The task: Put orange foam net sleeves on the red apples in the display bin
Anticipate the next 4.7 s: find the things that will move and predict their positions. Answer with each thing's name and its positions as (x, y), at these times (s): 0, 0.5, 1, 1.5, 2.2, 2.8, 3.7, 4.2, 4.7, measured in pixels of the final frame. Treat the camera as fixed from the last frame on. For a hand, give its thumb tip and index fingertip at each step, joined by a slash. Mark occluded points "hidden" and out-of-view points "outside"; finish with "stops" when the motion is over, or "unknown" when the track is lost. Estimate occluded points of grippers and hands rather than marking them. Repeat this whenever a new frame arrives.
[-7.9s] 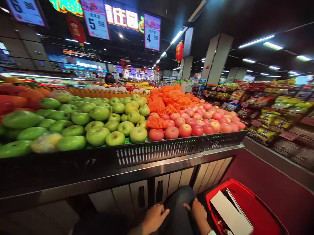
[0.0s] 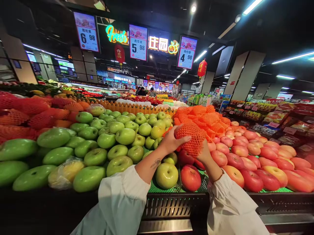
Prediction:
orange foam net sleeve: (190, 138) (189, 134) (190, 136) (192, 136) (191, 136) (212, 165) (208, 176) stops
red apple: (192, 140) (191, 137) (190, 138) (193, 138) (192, 137) (214, 166) (210, 177) stops
orange foam net sleeve: hidden hidden hidden hidden hidden (178, 141) (176, 140) (186, 136) (192, 128)
left hand: (191, 138)/(185, 128) (188, 131)/(183, 123) (192, 142)/(185, 126) (191, 137)/(183, 131) (186, 131)/(182, 133) (184, 141)/(183, 138) (177, 144)/(178, 136) (180, 134)/(186, 131) (183, 134)/(188, 121)

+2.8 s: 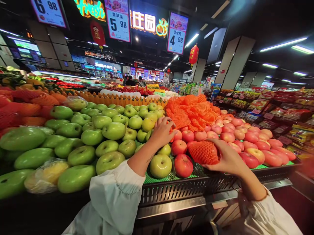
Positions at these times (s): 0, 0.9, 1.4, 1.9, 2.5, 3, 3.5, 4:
orange foam net sleeve: (203, 152) (199, 162) stops
red apple: (205, 153) (201, 162) stops
orange foam net sleeve: (171, 132) (169, 132) (178, 127) (185, 118) (183, 120) (180, 121) (183, 121) (185, 121)
left hand: (177, 131)/(175, 129) (169, 135)/(170, 127) (172, 125)/(179, 122) (175, 125)/(180, 111) (172, 127)/(173, 111) (173, 126)/(166, 113) (181, 129)/(172, 111) (181, 124)/(173, 109)
right hand: (203, 163)/(204, 140) (197, 168)/(197, 152) (186, 129)/(185, 128) (197, 120)/(194, 119) (191, 116)/(193, 117) (189, 122)/(191, 120) (187, 125)/(189, 123) (188, 121)/(189, 127)

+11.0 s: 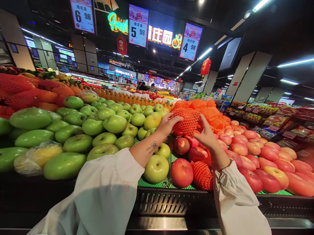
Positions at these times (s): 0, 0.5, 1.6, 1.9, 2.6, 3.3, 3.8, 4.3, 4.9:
orange foam net sleeve: (187, 122) (191, 120) (193, 122) (186, 123) (189, 129) (207, 118) (209, 118) (184, 133) (181, 149)
red apple: (184, 122) (189, 120) (190, 122) (185, 123) (189, 130) (207, 119) (209, 120) (184, 134) (181, 150)
red apple: (181, 146) (181, 146) (181, 146) (181, 146) (181, 146) (183, 145) (184, 144) (169, 109) (167, 106)
left hand: (184, 118)/(179, 117) (188, 118)/(181, 113) (195, 133)/(185, 114) (190, 131)/(178, 114) (185, 139)/(196, 120) (185, 152)/(180, 141) (185, 153)/(187, 138) (175, 115)/(166, 99) (174, 108)/(158, 95)
right hand: (187, 131)/(194, 113) (190, 126)/(196, 114) (202, 119)/(188, 119) (199, 123)/(200, 119) (182, 140)/(188, 113) (205, 114)/(210, 112) (210, 115)/(216, 110) (181, 138)/(182, 123) (179, 154)/(174, 141)

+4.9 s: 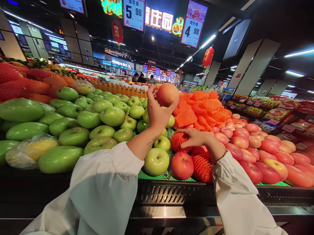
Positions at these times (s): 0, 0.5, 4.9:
red apple: (167, 95) (172, 101) (178, 114)
left hand: (175, 99)/(158, 85) (182, 102)/(167, 98) unknown
right hand: (180, 147)/(174, 134) (190, 112)/(195, 110) (195, 112)/(190, 113)

